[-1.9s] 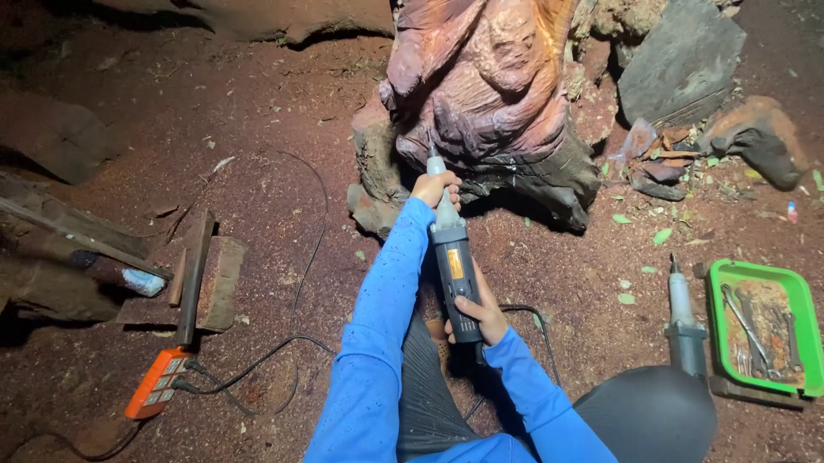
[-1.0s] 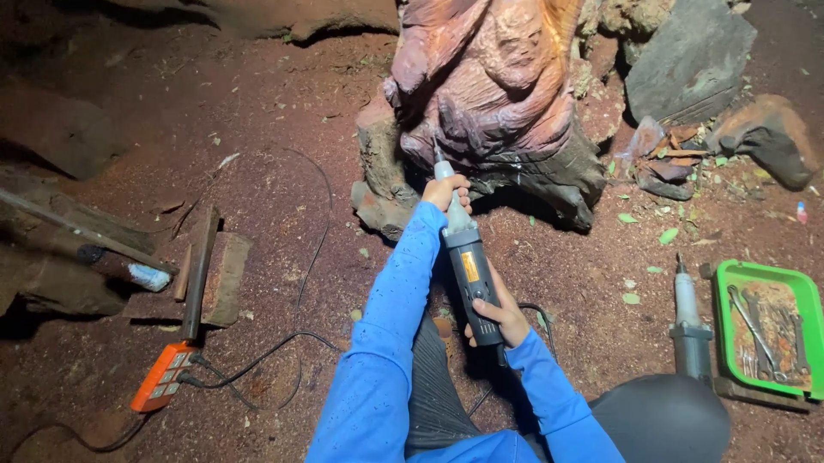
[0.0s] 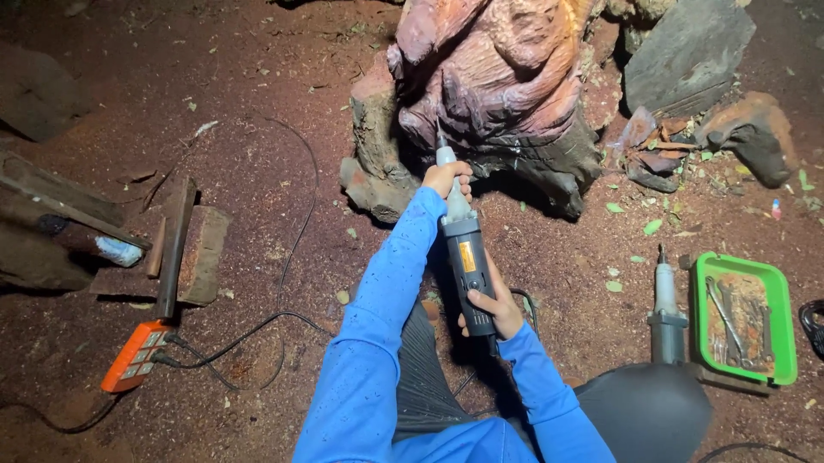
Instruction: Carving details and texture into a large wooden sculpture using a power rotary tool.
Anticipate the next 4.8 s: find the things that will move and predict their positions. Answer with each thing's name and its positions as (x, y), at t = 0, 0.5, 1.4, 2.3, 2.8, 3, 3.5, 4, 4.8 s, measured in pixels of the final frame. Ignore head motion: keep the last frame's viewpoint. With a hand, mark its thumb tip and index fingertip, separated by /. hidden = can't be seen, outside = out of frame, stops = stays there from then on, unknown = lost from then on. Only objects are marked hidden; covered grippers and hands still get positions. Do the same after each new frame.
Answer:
gray and black rotary grinder with orange label: (461, 230) (480, 245) (529, 199) (530, 193) (536, 195) (544, 201) (504, 222) (458, 229) (456, 229)
left hand: (472, 172)/(465, 172) (494, 184)/(487, 185) (499, 137)/(490, 126) (502, 133)/(492, 123) (504, 134)/(495, 125) (507, 146)/(499, 131) (477, 161)/(467, 155) (455, 164)/(437, 164) (451, 171)/(434, 153)
right hand: (469, 292)/(481, 245) (485, 312)/(497, 264) (550, 271)/(560, 201) (557, 263)/(565, 194) (560, 269)/(570, 195) (576, 270)/(581, 199) (530, 290)/(536, 227) (462, 297)/(479, 260) (461, 296)/(476, 263)

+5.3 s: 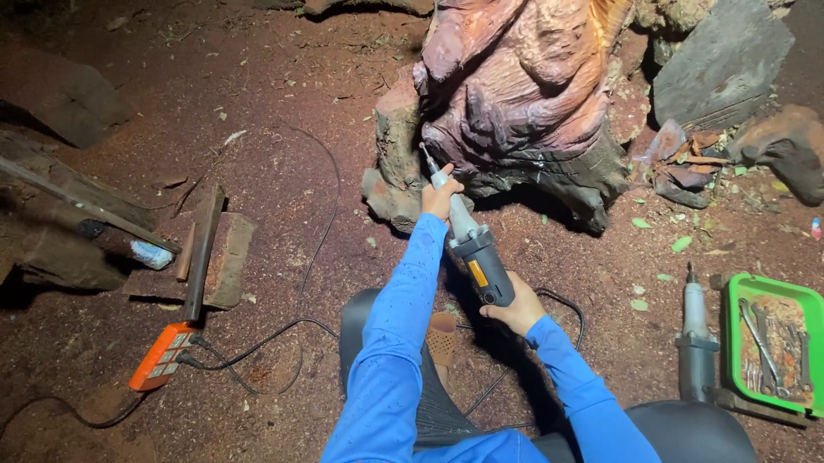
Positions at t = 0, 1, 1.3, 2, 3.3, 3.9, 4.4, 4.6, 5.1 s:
left hand: (465, 185)/(452, 166) (465, 184)/(455, 167) (464, 182)/(454, 168) (462, 180)/(455, 170) (474, 183)/(463, 177) (480, 180)/(464, 179) (478, 182)/(465, 181) (482, 183)/(469, 180) (471, 182)/(455, 178)

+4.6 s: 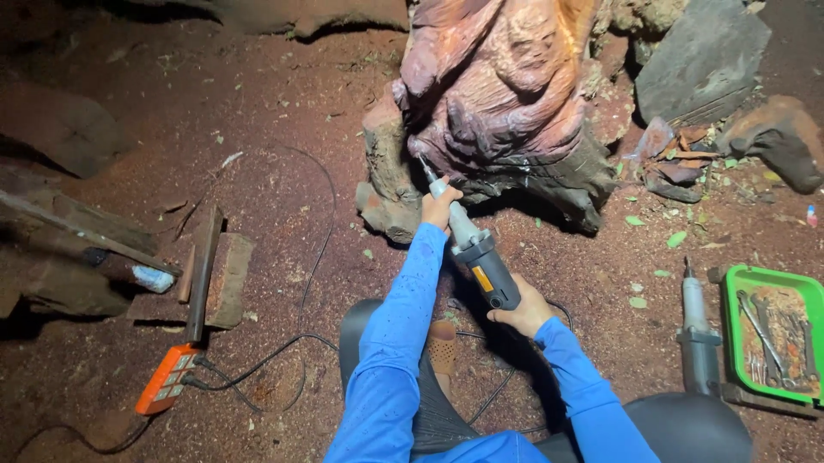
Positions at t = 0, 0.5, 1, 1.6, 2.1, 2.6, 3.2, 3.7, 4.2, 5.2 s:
gray and black rotary grinder with orange label: (474, 248) (471, 246) (468, 244) (470, 238) (470, 240) (455, 265) (433, 236) (442, 246) (468, 298) (395, 262)
left hand: (468, 189)/(456, 187) (459, 189)/(444, 186) (454, 191)/(445, 181) (460, 184)/(449, 185) (463, 181)/(454, 179) (466, 196)/(468, 186) (446, 171)/(439, 173) (450, 180)/(444, 172) (487, 240)/(480, 245) (384, 197)/(376, 202)
right hand: (484, 315)/(497, 284) (483, 310)/(494, 275) (486, 307)/(495, 273) (483, 305)/(495, 270) (478, 309)/(492, 277) (465, 353)/(485, 286) (434, 307)/(458, 254) (446, 326)/(466, 266) (468, 355)/(463, 327) outside

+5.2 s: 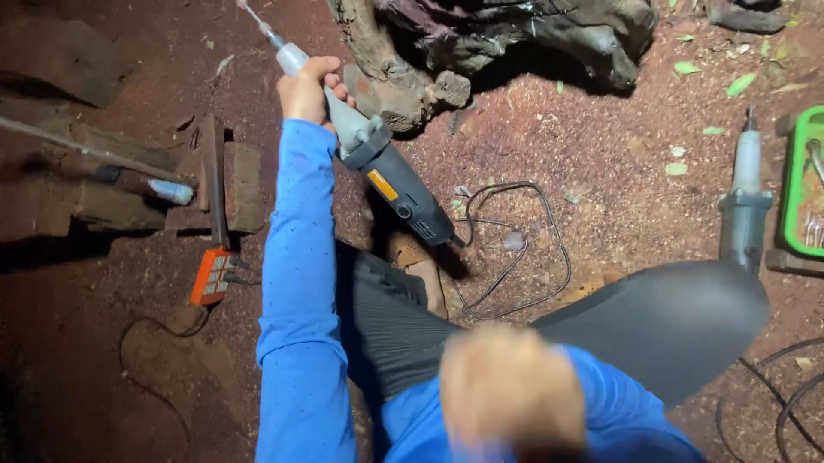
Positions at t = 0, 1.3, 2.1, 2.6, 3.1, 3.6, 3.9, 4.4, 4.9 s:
gray and black rotary grinder with orange label: (364, 145) (413, 114) (409, 117) (409, 114) (409, 111) (414, 116) (414, 111) stops
left hand: (337, 67)/(330, 75) (424, 31)/(421, 24) (422, 33)/(422, 31) (420, 34)/(420, 30) (419, 33)/(420, 32) (425, 35)/(424, 43) (425, 33)/(423, 41) stops
right hand: (490, 362)/(477, 386) (403, 175)/(425, 122) (400, 178)/(422, 124) (401, 175)/(423, 122) (402, 167)/(424, 117) (409, 177)/(432, 126) (408, 173)/(432, 122) stops

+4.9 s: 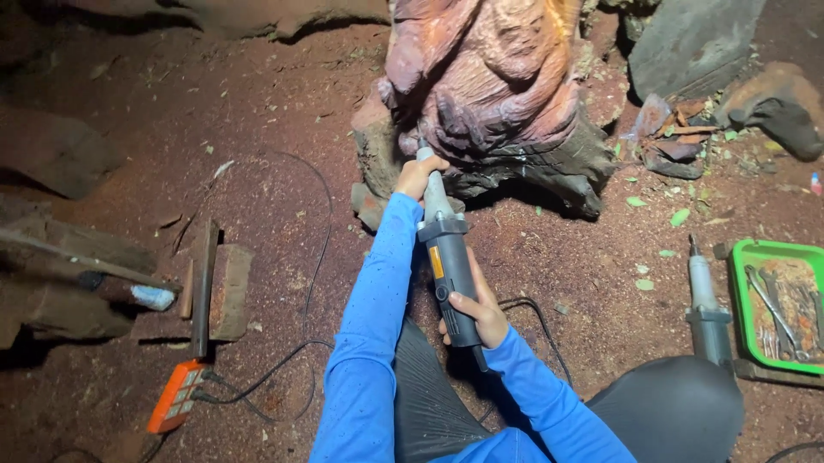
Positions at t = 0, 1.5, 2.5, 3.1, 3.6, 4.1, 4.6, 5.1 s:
gray and black rotary grinder with orange label: (442, 233) (454, 235) (472, 221) (479, 198) (479, 194) (485, 192) stops
left hand: (447, 165)/(440, 169) (460, 162)/(456, 162) (459, 146)/(460, 143) (452, 139)/(450, 135) (447, 136)/(446, 142) (453, 136)/(450, 135) (456, 134)/(454, 131) (456, 138)/(456, 127)
right hand: (450, 295)/(465, 246) (454, 304)/(469, 251) (484, 292)/(497, 231) (504, 264)/(503, 197) (503, 260)/(502, 194) (509, 260)/(506, 194) stops

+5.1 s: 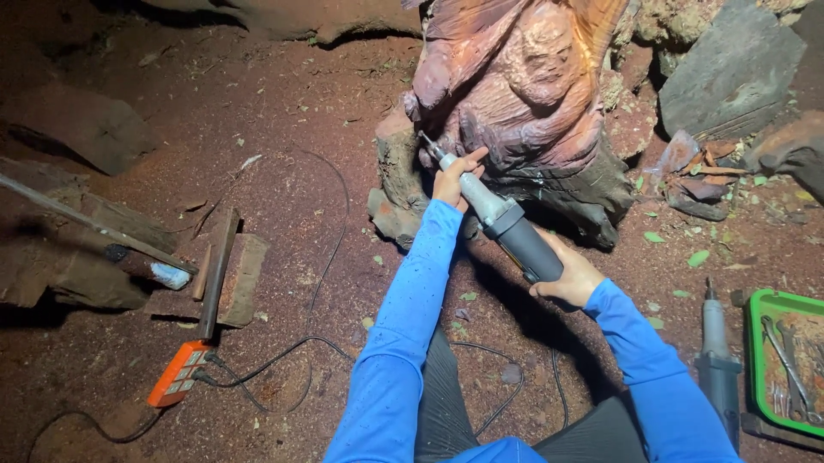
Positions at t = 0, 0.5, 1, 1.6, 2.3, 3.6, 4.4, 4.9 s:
right hand: (522, 290)/(527, 224) (522, 289)/(528, 224) (522, 290)/(527, 225) (520, 289)/(528, 225) (512, 295)/(527, 223) (506, 298)/(525, 225) stops

